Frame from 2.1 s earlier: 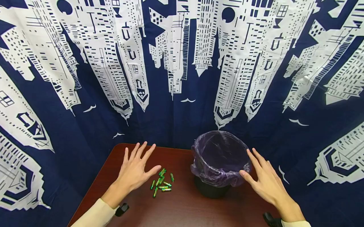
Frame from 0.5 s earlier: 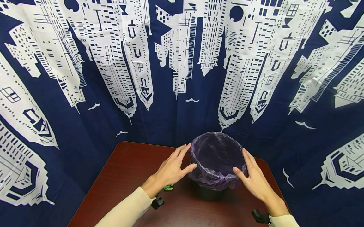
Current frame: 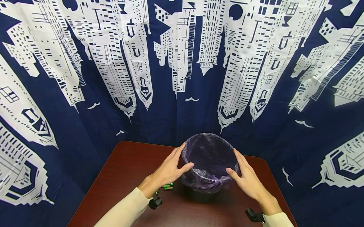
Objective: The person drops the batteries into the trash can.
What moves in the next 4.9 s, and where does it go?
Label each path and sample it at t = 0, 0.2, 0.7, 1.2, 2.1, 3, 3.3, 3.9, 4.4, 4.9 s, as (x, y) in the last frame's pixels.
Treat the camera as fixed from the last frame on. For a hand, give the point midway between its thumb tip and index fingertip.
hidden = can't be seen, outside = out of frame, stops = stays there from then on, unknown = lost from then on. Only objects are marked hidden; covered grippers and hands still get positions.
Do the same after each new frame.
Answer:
left hand: (193, 153) (191, 154) (192, 155) (195, 156) (179, 155) (163, 175) (161, 179) (161, 183) stops

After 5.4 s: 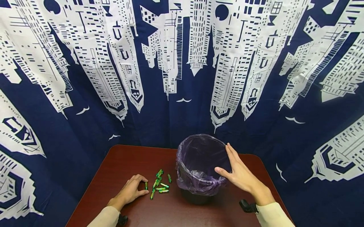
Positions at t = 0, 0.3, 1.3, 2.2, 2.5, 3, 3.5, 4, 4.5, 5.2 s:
green battery: (147, 185) (146, 185) (150, 163) (172, 143) (181, 139) (193, 135) (198, 134) (192, 172) stops
left hand: (153, 187) (152, 185) (155, 163) (178, 144) (187, 141) (199, 136) (204, 135) (203, 137) (197, 140) (181, 147)

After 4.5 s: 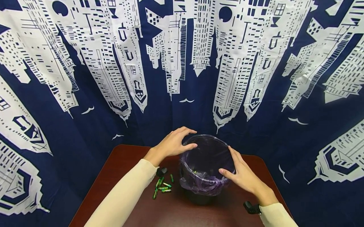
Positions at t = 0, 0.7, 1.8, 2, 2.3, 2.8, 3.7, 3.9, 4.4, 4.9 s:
left hand: (200, 139) (184, 146) (166, 177) (164, 182) (163, 188) (161, 194) (161, 197) (161, 197) (160, 197) (160, 192)

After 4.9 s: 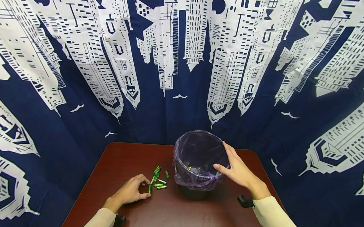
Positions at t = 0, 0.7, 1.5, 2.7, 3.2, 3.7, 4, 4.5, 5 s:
green battery: (150, 189) (150, 179) (156, 166) (173, 136) (185, 130) (195, 128) (197, 129) (188, 168) (188, 168)
left hand: (154, 190) (154, 180) (160, 168) (177, 139) (189, 132) (199, 130) (201, 130) (201, 128) (195, 132)

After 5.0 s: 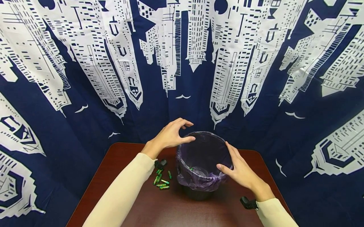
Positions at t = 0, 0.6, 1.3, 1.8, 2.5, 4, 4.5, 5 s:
green battery: (156, 180) (156, 180) (156, 180) (156, 180) (156, 178) (155, 181) (153, 180) (153, 173)
left hand: (198, 132) (186, 137) (171, 152) (165, 166) (161, 179) (160, 183) (158, 182) (157, 174)

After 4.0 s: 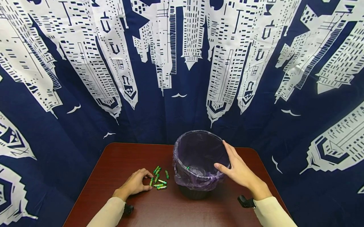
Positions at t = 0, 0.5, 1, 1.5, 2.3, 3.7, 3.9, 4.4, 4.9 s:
green battery: (152, 182) (150, 181) (149, 174) (152, 165) (161, 152) (181, 134) (186, 132) (194, 129) (196, 143)
left hand: (157, 183) (155, 182) (153, 175) (157, 166) (166, 153) (186, 136) (192, 134) (200, 130) (203, 129)

